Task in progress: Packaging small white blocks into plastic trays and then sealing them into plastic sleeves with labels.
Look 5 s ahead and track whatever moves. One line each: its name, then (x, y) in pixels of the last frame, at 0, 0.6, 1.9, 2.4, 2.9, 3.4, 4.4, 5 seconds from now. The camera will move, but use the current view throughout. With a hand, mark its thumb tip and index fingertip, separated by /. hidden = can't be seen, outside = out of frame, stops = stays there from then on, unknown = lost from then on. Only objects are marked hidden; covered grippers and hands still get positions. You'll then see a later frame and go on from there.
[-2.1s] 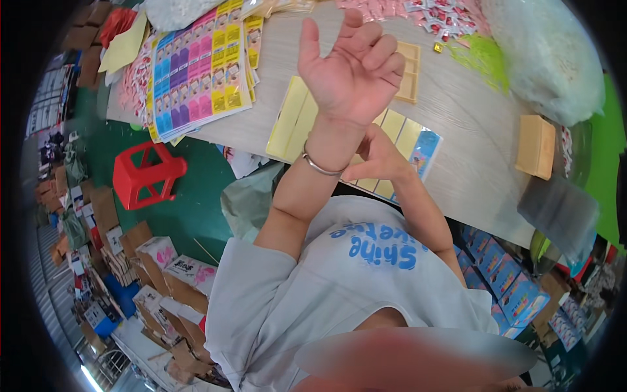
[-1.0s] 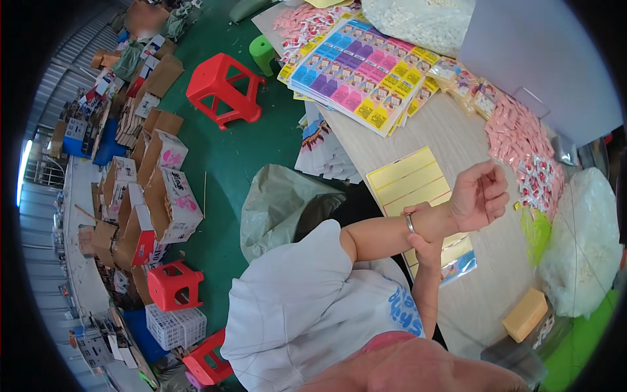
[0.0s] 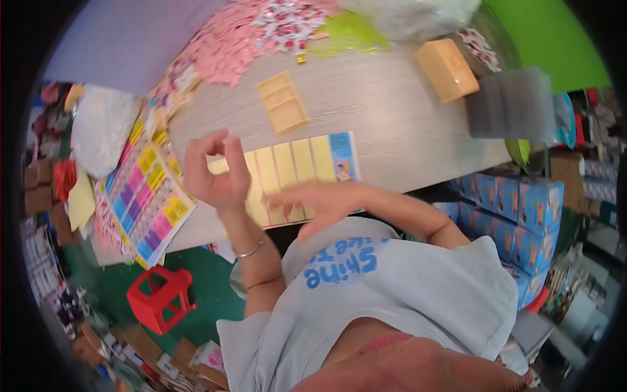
beige plastic compartment tray: (283, 103) (277, 106) (264, 117) (265, 113) (255, 111) (251, 113) stops
beige plastic compartment tray: hidden (452, 59) (292, 90) stops
beige plastic compartment tray: hidden hidden (455, 60) (387, 64) (330, 93) (319, 93) stops
beige plastic compartment tray: hidden hidden hidden hidden hidden (454, 62) (361, 90) (358, 91)
left hand: (229, 137)/(222, 132) (285, 120)/(279, 97) (304, 124)/(292, 104) (310, 116)/(290, 102) (302, 118)/(279, 101) (268, 98)/(252, 79) (325, 101)/(325, 78) (348, 100)/(357, 78)
right hand: (307, 230)/(278, 197) (456, 70)/(460, 74) (458, 75)/(462, 79) (391, 82)/(395, 87) (323, 107)/(331, 112) (450, 74)/(455, 73) (360, 96)/(366, 97) (450, 66)/(454, 70)

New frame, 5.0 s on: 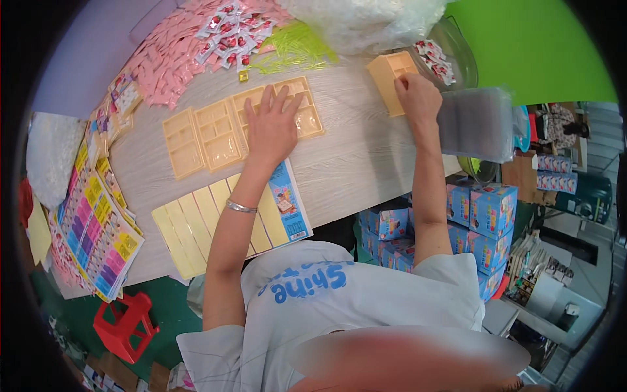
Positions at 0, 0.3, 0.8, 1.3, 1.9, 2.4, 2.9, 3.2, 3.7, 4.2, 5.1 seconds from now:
beige plastic compartment tray: (300, 109) (300, 109) (297, 111) (291, 118) stops
beige plastic compartment tray: (405, 75) (408, 73) (334, 103) (331, 109) (331, 109) (331, 109) (331, 109) (331, 109) (344, 110) (341, 110) (337, 112)
handful of small white blocks: hidden hidden hidden hidden hidden (351, 103) (347, 117) (349, 115) (360, 116) (352, 121) (354, 128)
left hand: (290, 118)/(300, 95) (288, 119)/(300, 95) (300, 119)/(308, 96) (332, 123)/(332, 96) (337, 129)/(334, 97) (339, 135)/(327, 96) (339, 135)/(330, 97) (339, 137)/(337, 116) (341, 141)/(347, 126) (339, 144)/(340, 132) (340, 128)/(337, 122)
right hand: (401, 79)/(405, 83) (408, 74)/(411, 79) (339, 88)/(344, 83) outside outside (350, 84)/(346, 88) (360, 91)/(357, 98) (362, 87)/(356, 93) (374, 91)/(367, 93) (362, 95)/(359, 90) (359, 131)/(362, 123)

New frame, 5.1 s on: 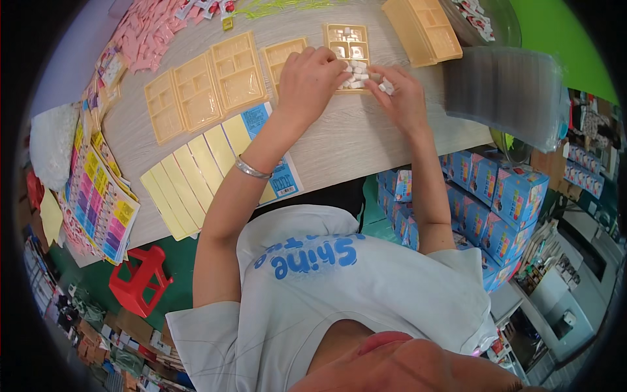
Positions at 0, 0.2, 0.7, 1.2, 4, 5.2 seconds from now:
handful of small white blocks: (362, 77) (360, 79) (344, 70) stops
left hand: (345, 77)/(341, 70) (342, 83)/(342, 69) (360, 113)/(352, 64) (352, 107)/(345, 58) (307, 113)/(291, 64) (264, 63)/(261, 48)
right hand: (370, 81)/(373, 72) (367, 82)/(368, 73) (367, 82)/(364, 72) (332, 28)/(334, 21) unknown

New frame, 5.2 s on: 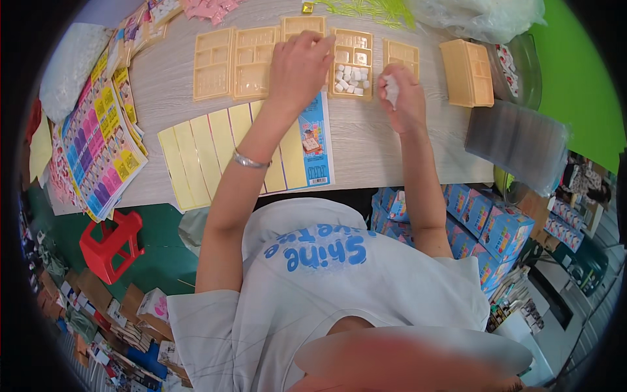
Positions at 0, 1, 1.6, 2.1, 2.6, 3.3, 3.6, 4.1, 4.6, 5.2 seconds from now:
handful of small white blocks: (391, 89) (378, 92) (384, 114) (363, 119) (409, 107) (375, 101) (421, 91) (339, 46) (301, 63) (303, 64)
left hand: (332, 57)/(334, 43) (346, 91)/(346, 84) (350, 108)/(357, 74) (347, 96)/(366, 68) (367, 111)/(373, 71) unknown
right hand: (395, 65)/(382, 66) (369, 89)/(371, 78) (367, 104)/(368, 91) (352, 114)/(355, 102) (396, 96)/(393, 93) (366, 93)/(366, 84) (404, 75)/(398, 71) (347, 19)/(339, 21) (317, 26)/(308, 29) (314, 37)/(305, 38)

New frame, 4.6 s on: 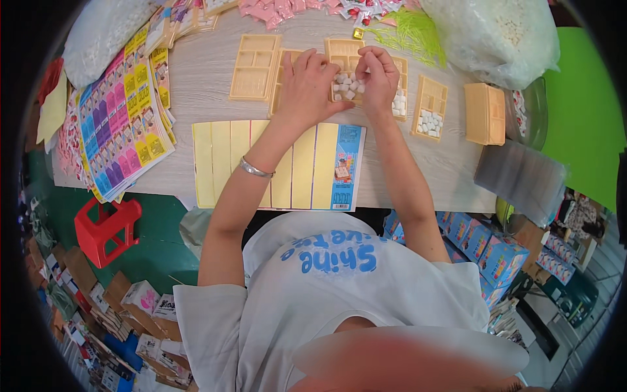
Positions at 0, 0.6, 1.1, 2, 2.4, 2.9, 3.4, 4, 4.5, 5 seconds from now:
left hand: (347, 105)/(336, 72) (341, 96)/(340, 90) (341, 101)/(342, 86) (346, 108)/(350, 78) (353, 121)/(358, 80) (338, 101)/(342, 72) (361, 113)/(361, 74) (361, 108)/(359, 66) (341, 102)/(337, 67) (333, 90)/(345, 74)
right hand: (367, 54)/(358, 54) (364, 63)/(355, 63) (375, 70)/(360, 66) (364, 101)/(364, 92) (370, 119)/(373, 110) (352, 89)/(354, 82) (512, 24)/(525, 24) (494, 20)/(492, 18) (529, 19)/(526, 16) (354, 95)/(353, 85)

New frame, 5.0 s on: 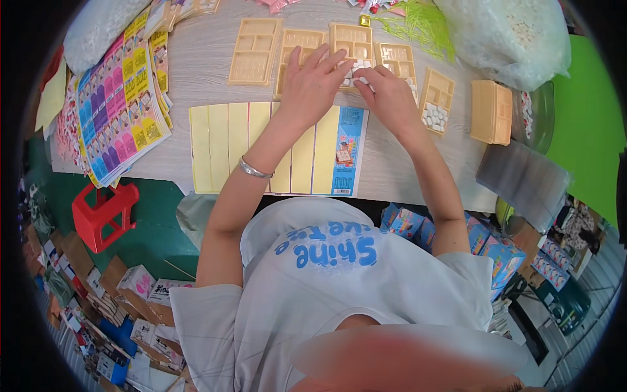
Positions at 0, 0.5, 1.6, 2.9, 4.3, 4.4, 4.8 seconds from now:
handful of small white blocks: (367, 84) (382, 85) (420, 90) (299, 63) (316, 70) stops
left hand: (336, 77)/(349, 62) (356, 80)/(355, 76) (367, 85)/(362, 80) (312, 89)/(300, 53) (332, 107)/(324, 64) (329, 111)/(323, 66) (239, 346)/(321, 267)
right hand: (358, 83)/(357, 73) (369, 80)/(368, 70) (422, 68)/(418, 61) (316, 32)/(311, 48) (524, 28)/(534, 31) (505, 24)/(510, 24) (499, 13)/(499, 11)

